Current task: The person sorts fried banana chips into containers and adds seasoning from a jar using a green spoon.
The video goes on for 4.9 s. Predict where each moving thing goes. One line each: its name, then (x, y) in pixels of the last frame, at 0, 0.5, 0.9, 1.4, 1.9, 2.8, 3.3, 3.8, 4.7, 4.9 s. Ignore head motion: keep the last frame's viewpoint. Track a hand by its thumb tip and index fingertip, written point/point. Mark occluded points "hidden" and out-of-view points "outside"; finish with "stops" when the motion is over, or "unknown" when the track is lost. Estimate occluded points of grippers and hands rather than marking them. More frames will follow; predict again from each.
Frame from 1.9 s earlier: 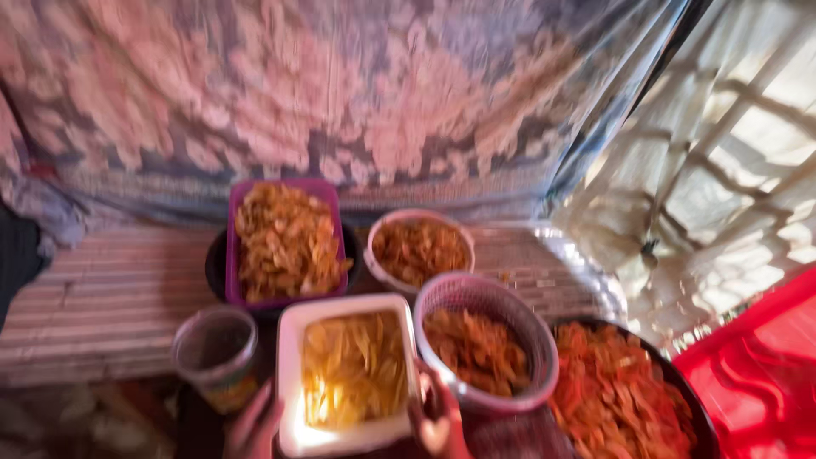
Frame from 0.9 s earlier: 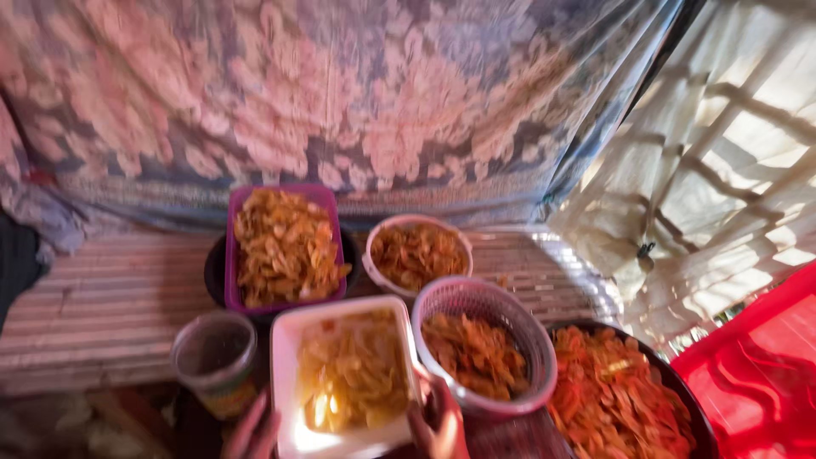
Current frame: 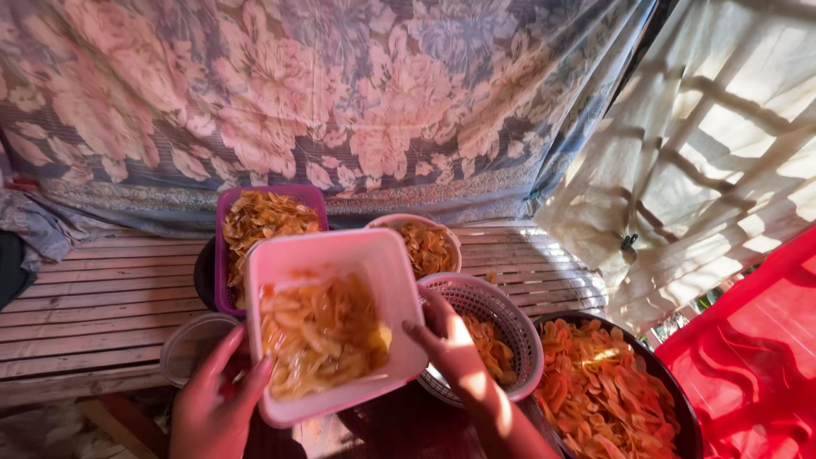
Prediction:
white square plastic tub: (335, 325) (476, 267) (499, 263) (500, 257) (515, 277) (522, 279) (526, 276) (543, 289) (337, 382) (338, 374)
left hand: (265, 371)/(251, 332) (400, 330)/(374, 318) (415, 342)/(407, 327) (411, 348)/(410, 334) (410, 347)/(409, 333) (410, 344)/(405, 324) (410, 335)/(406, 316) (411, 343)/(395, 329) (286, 397)/(278, 382) (294, 377)/(285, 364)
right hand: (406, 325)/(412, 291) (515, 284)/(515, 242) (509, 303)/(496, 277) (521, 313)/(503, 289) (542, 329)/(519, 303) (549, 329)/(536, 309) (557, 329)/(545, 306) (593, 323)/(608, 288) (519, 342)/(521, 328) (542, 341)/(560, 316)

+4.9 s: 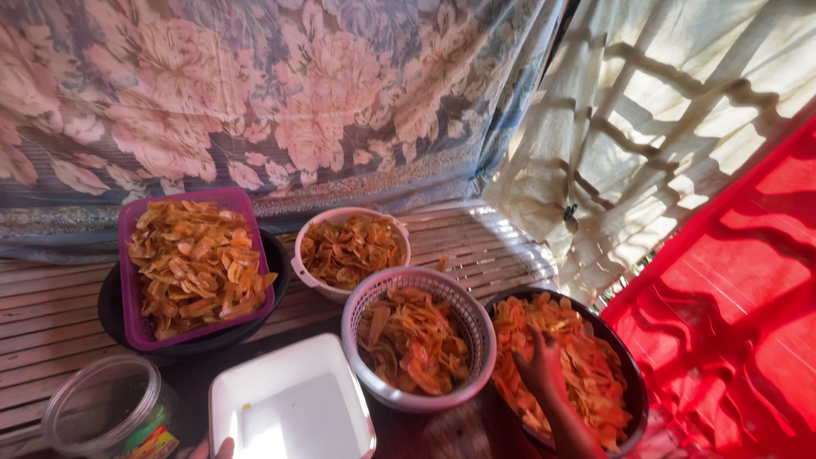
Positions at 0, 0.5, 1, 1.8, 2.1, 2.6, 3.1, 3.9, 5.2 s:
left hand: (236, 417)/(227, 400) (241, 416)/(232, 397) (245, 423)/(233, 407) (244, 419)/(233, 404) (245, 425)/(234, 414) stops
right hand: (513, 345)/(529, 316) (504, 334)/(526, 310) (512, 340)/(534, 313) (587, 315)/(576, 311) (590, 303)/(577, 298) (300, 361)/(310, 339) (508, 357)/(516, 334) (510, 392)/(527, 356) (580, 348)/(586, 338)

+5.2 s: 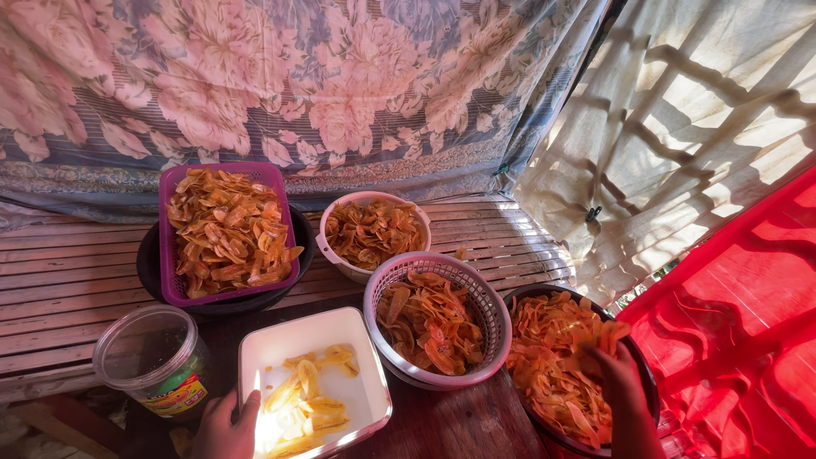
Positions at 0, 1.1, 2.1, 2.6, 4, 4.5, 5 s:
right hand: (588, 343)/(594, 334) (539, 291)/(558, 277) (548, 357)/(579, 313) (547, 372)/(562, 341) (374, 320)/(363, 295) (477, 324)/(482, 299) (530, 385)/(561, 350)

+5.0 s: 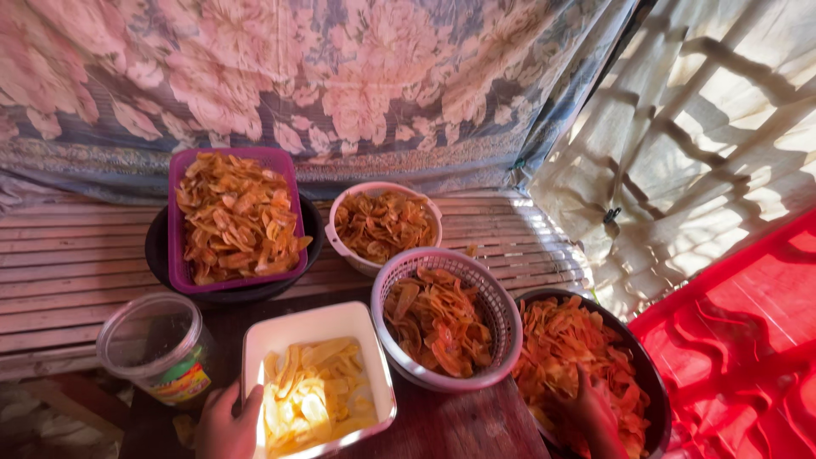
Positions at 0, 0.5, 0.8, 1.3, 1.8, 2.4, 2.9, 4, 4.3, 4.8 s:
white square plastic tub: (318, 380) (319, 378) (316, 378) (315, 382) (316, 385) (317, 390) (312, 393) (311, 404) stops
clear plastic jar with label: (157, 348) (157, 348) (157, 348) (157, 348) (157, 348) (157, 348) (157, 348) (170, 339) (173, 340) (151, 364)
handful of banana chips: hidden hidden hidden (601, 364) (628, 341) (409, 298) (302, 373) hidden hidden hidden
left hand: (260, 390)/(248, 378) (260, 388)/(247, 375) (257, 386)/(243, 375) (256, 390)/(242, 377) (257, 398)/(244, 383) (261, 393)/(249, 378) (257, 392)/(248, 381) (128, 336)/(129, 316) (133, 331)/(129, 308) (173, 349)/(166, 313)
right hand: (543, 396)/(578, 360) (537, 392)/(569, 356) (538, 395)/(560, 362) (580, 370)/(585, 360) (612, 346)/(613, 329) (400, 299)/(382, 283) (312, 375)/(301, 348) (177, 368)/(191, 358) (183, 359)/(185, 357) (207, 368)/(204, 359)

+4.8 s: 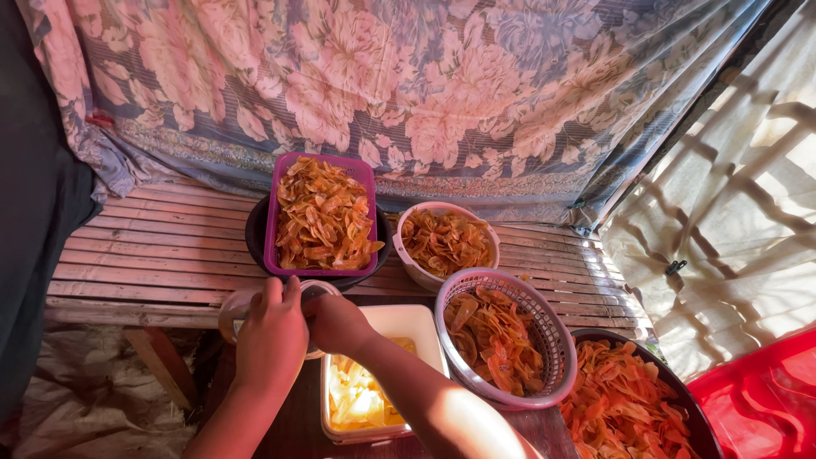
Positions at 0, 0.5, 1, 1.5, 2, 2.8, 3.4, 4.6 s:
clear plastic jar with label: (270, 317) (305, 320) (305, 322) (305, 324) (296, 331) (312, 329) (310, 332) (302, 332)
green measuring spoon: hidden (337, 320) (407, 343) (342, 315) (365, 325) (396, 337) (371, 323) (394, 336)
left hand: (293, 306)/(292, 276) (290, 300)/(289, 280) (290, 303)/(290, 283) (298, 305)/(299, 283) (314, 326)/(316, 291) (298, 305)/(295, 289) (297, 312)/(296, 290) (274, 306)/(275, 288)
right hand: (306, 331)/(303, 324) (382, 329)/(379, 329) (442, 362)/(438, 354) (383, 333)/(381, 320) (319, 338)/(314, 331) (441, 344)/(435, 345) (419, 346)/(417, 334) (441, 339)/(436, 341)

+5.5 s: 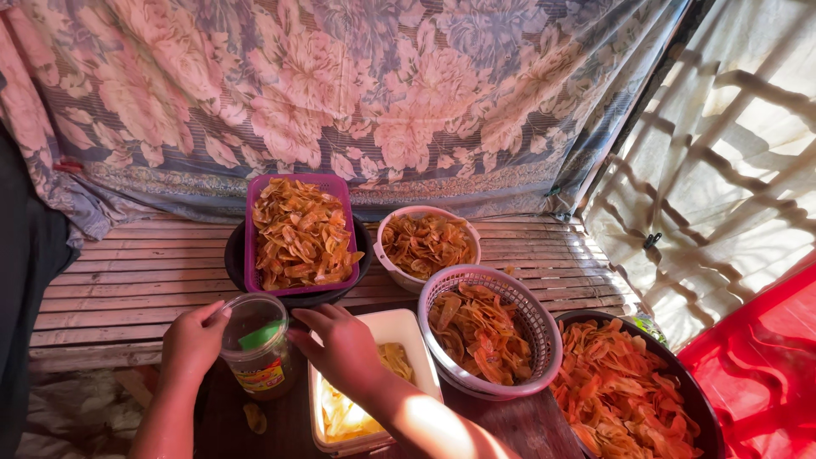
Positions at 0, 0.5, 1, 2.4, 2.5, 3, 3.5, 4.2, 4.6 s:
white square plastic tub: (372, 381) (365, 383) (362, 357) (355, 368) (355, 382) (349, 374) (354, 378) (356, 380) (363, 374)
left hand: (227, 310)/(220, 304) (250, 371)/(229, 359) (301, 388)/(292, 365) (299, 384)/(292, 364) (296, 406)/(293, 389) (285, 412)/(279, 395) (293, 410)/(288, 389) (296, 410)/(290, 387) (295, 397)/(290, 378)
right hand: (288, 335)/(292, 317) (420, 407)/(428, 374) (431, 383)/(440, 346) (429, 385)/(431, 349) (428, 403)/(430, 367) (418, 416)/(420, 369) (422, 403)/(426, 366) (430, 391)/(432, 357) (422, 383)/(425, 349)

